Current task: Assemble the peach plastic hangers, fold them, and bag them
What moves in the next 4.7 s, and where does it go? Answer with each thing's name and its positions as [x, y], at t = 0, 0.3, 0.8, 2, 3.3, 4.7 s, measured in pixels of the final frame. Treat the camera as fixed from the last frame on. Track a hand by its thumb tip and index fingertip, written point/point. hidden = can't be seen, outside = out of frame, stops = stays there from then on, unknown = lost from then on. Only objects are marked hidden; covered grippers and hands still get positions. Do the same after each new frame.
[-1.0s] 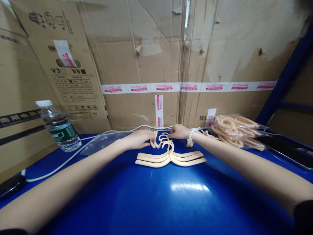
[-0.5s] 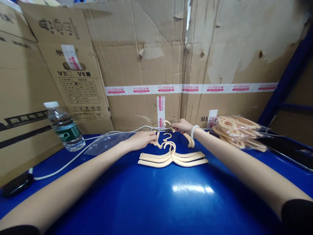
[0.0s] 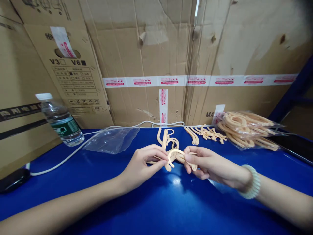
peach plastic hanger arm: [164, 148] [163, 155] [156, 162] [156, 170] [154, 158] [153, 156]
peach plastic hanger hook: [175, 153] [178, 144] [190, 148] [188, 153] [166, 149] [163, 153]
peach plastic hanger arm: [191, 135] [191, 135] [191, 135] [191, 135] [190, 133] [181, 142]
left hand: [166, 161]/[169, 164] [167, 169]/[164, 164] [168, 170]/[161, 168] [173, 177]/[167, 177] [174, 173]/[163, 159] [172, 173]/[166, 168]
right hand: [183, 156]/[187, 161] [184, 158]/[180, 153] [181, 167]/[181, 165] [177, 169]/[180, 171] [193, 139]/[190, 139] [182, 161]/[180, 154]

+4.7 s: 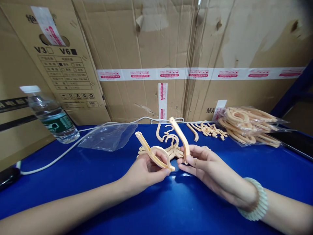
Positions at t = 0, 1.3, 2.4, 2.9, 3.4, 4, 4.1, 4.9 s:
peach plastic hanger arm: [152, 154] [156, 159] [156, 165] [165, 165] [165, 159] stops
peach plastic hanger hook: [162, 151] [166, 158] [171, 144] [171, 144] [171, 137] stops
peach plastic hanger arm: [183, 139] [188, 156] [192, 162] [193, 165] [190, 157] [187, 158] [192, 159] [192, 159]
left hand: [173, 172]/[166, 166] [173, 181]/[165, 172] [137, 137]/[136, 147] [162, 174]/[163, 177] [162, 173]/[165, 172] [164, 174]/[168, 175] [164, 174]/[169, 176] [164, 176]/[170, 178]
right hand: [183, 159]/[181, 152] [177, 177]/[174, 173] [199, 165]/[201, 161] [198, 171]/[206, 169] [199, 159]/[203, 155] [193, 174]/[199, 178] [191, 176]/[197, 182] [191, 178]/[195, 183]

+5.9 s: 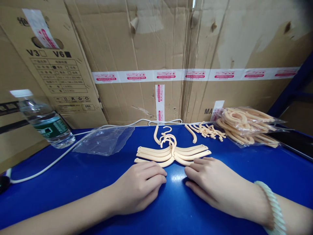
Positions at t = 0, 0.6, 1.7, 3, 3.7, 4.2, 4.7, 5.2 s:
peach plastic hanger arm: [156, 135] [156, 135] [156, 134] [162, 163] [151, 167] [151, 175] [152, 180] [152, 174]
peach plastic hanger hook: [167, 129] [167, 129] [167, 128] [192, 163] [183, 164] [179, 150] [183, 160] [183, 158]
left hand: [161, 182]/[168, 185] [160, 184]/[167, 185] [148, 140]/[158, 140] [165, 170]/[162, 147] [164, 174]/[155, 175] [164, 176]/[156, 187] [168, 179]/[160, 193] [168, 179]/[161, 181]
right hand: [188, 182]/[195, 187] [188, 182]/[194, 187] [171, 130]/[169, 130] [198, 157]/[184, 157] [176, 170]/[176, 170] [176, 170]/[172, 166] [176, 171]/[179, 175] [173, 173]/[178, 174]

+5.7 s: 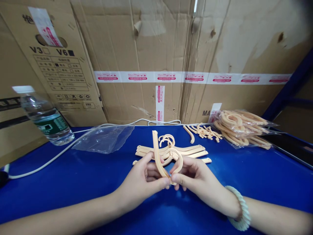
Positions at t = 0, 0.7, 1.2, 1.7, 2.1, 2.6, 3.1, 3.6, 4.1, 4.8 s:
peach plastic hanger arm: [158, 161] [153, 157] [152, 156] [150, 156] [151, 157] [154, 165] [154, 166] [142, 153] [152, 172] [162, 164]
peach plastic hanger hook: [177, 155] [168, 146] [167, 146] [161, 148] [162, 157] [169, 171] [173, 180] [166, 140] [182, 151] [167, 142]
peach plastic hanger arm: [190, 133] [189, 132] [183, 131] [188, 139] [189, 152] [187, 161] [189, 167] [193, 160] [195, 167] [185, 165]
left hand: [174, 182]/[168, 161] [171, 172]/[160, 160] [170, 171]/[159, 160] [170, 172]/[159, 161] [169, 175]/[163, 166] [170, 184]/[167, 175] [171, 183]/[164, 174] [156, 157]/[150, 157] [143, 150]/[140, 153] [162, 183]/[163, 178]
right hand: [168, 177]/[173, 180] [192, 138]/[190, 143] [197, 134]/[191, 134] [182, 157]/[179, 152] [175, 174]/[171, 170] [173, 186]/[173, 182] [170, 195]/[171, 188] [190, 169]/[189, 163] [199, 172]/[199, 163] [188, 167]/[191, 169]

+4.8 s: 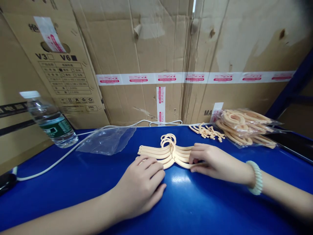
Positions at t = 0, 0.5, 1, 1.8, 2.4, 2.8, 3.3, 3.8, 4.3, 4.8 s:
peach plastic hanger arm: [155, 157] [154, 146] [153, 141] stops
peach plastic hanger arm: [185, 159] [183, 145] [182, 140] stops
peach plastic hanger arm: [164, 165] [156, 151] [155, 144] [155, 144] [155, 144] [155, 144] [155, 144] [156, 147] [156, 150] [156, 151]
peach plastic hanger hook: [169, 142] [167, 133] [165, 129] [165, 129] [165, 129] [165, 129] [165, 129] [165, 131] [165, 134] [167, 127]
peach plastic hanger arm: [187, 165] [184, 149] [181, 147] [182, 145] [182, 145] [182, 145] [182, 145] [182, 146] [182, 147] [183, 160]
stack of peach plastic hangers: [174, 151] [170, 142] [168, 137] stops
left hand: [165, 183]/[165, 179] [164, 179]/[164, 163] [161, 171]/[163, 156] [161, 171]/[164, 160] [159, 169]/[162, 157] [158, 166]/[163, 156] [154, 162]/[159, 150] unknown
right hand: [190, 167]/[194, 169] [191, 149]/[184, 149] [192, 148]/[186, 150] [191, 153]/[184, 149] [188, 156]/[182, 154] [190, 156]/[182, 154] [191, 157]/[181, 153] [203, 136]/[196, 133] [203, 135]/[196, 133] [210, 128]/[205, 124]

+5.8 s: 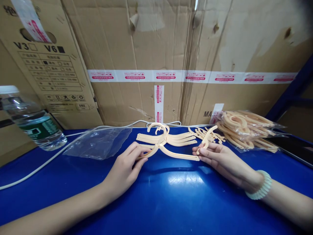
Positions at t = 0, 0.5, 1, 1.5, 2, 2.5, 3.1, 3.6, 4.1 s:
peach plastic hanger arm: [148, 155] [147, 155] [147, 156] [147, 156] [145, 157] [145, 172] [157, 170] [154, 159] [153, 159]
peach plastic hanger hook: [158, 126] [158, 129] [158, 131] [159, 136] [156, 123] [163, 149] [163, 151] [162, 144] [162, 144]
peach plastic hanger arm: [179, 156] [178, 159] [179, 158] [180, 157] [180, 153] [184, 178] [186, 170] [183, 159] [183, 160]
small peach hanger end piece: [206, 137] [205, 145] [204, 146] [208, 142] [214, 140] [227, 186] [215, 167] [208, 156] [210, 157]
left hand: [145, 156]/[153, 152] [144, 156]/[152, 154] [144, 156]/[151, 155] [145, 158]/[152, 157] [145, 157]/[155, 151] [150, 173]/[155, 169] [152, 175]/[164, 174] [150, 172]/[159, 159] [150, 172]/[155, 162]
right hand: [198, 149]/[198, 148] [197, 152]/[196, 154] [197, 156]/[200, 158] [197, 153]/[201, 156] [199, 149]/[200, 149] [219, 127]/[219, 134] [198, 167]/[196, 172] [196, 157]/[193, 156] [207, 153]/[206, 154]

